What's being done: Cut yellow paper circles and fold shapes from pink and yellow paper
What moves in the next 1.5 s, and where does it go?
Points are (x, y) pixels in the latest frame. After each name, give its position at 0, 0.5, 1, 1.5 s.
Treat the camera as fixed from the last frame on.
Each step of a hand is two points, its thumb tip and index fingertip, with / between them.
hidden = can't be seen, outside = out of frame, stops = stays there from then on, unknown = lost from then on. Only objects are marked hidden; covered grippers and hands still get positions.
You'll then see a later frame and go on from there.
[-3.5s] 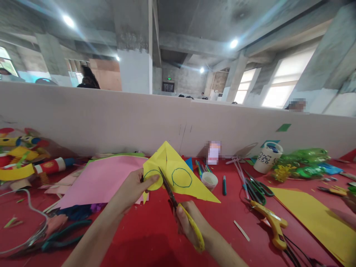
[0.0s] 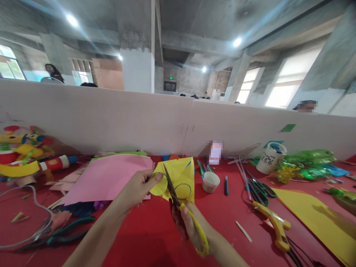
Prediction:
yellow paper piece with drawn circles: (179, 179) (177, 182) (177, 181) (171, 188)
small yellow paper circle: (159, 184) (156, 184) (157, 181) (156, 176)
left hand: (166, 175)/(164, 183) (165, 176)/(163, 185) (162, 174)/(162, 178) (161, 169)/(161, 176)

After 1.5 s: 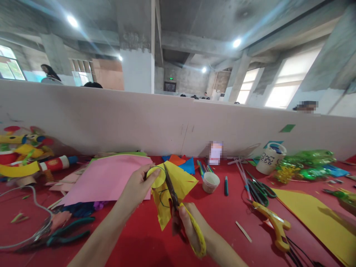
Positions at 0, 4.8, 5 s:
yellow paper piece with drawn circles: (171, 188) (163, 198) (163, 198)
small yellow paper circle: (156, 177) (159, 183) (160, 183)
left hand: (161, 170)/(161, 176) (170, 179)/(168, 184) (170, 179)/(169, 184)

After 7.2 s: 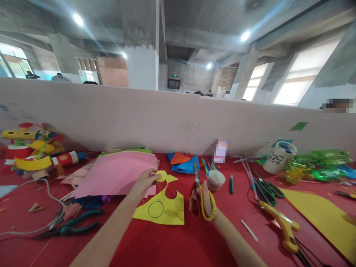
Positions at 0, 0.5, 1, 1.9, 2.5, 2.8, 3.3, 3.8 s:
yellow-handled scissors: (195, 196) (202, 190) (205, 187) (195, 192) (188, 196) stops
yellow paper piece with drawn circles: (164, 209) (169, 212) (187, 177) hidden (178, 157) (177, 157) (179, 158) hidden
small yellow paper circle: (161, 176) (166, 170) hidden hidden hidden hidden hidden hidden
left hand: (163, 174)/(163, 172) (166, 199)/(164, 196) (172, 171)/(167, 170) (164, 162)/(163, 157) (175, 171)/(169, 161) (176, 171)/(169, 162) (176, 170)/(172, 166) (173, 169)/(172, 166)

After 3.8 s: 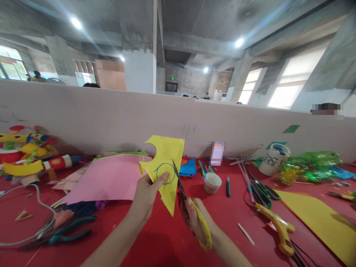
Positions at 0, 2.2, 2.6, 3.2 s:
left hand: (169, 173)/(168, 169) (174, 180)/(173, 178) (172, 179)/(172, 177) (167, 181)/(168, 179)
right hand: (184, 197)/(187, 215) (188, 203)/(186, 215) unknown

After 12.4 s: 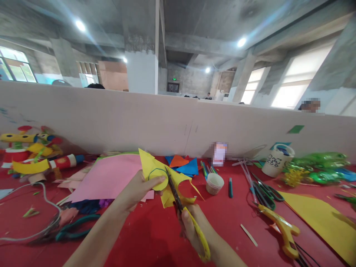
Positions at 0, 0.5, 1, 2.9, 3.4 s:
yellow paper piece with drawn circles: (166, 179) (162, 183) (163, 180) (165, 181) (159, 183)
left hand: (166, 177)/(163, 184) (163, 177)/(162, 181) (164, 168)/(162, 174) (167, 172)/(164, 179) (165, 175)/(160, 181)

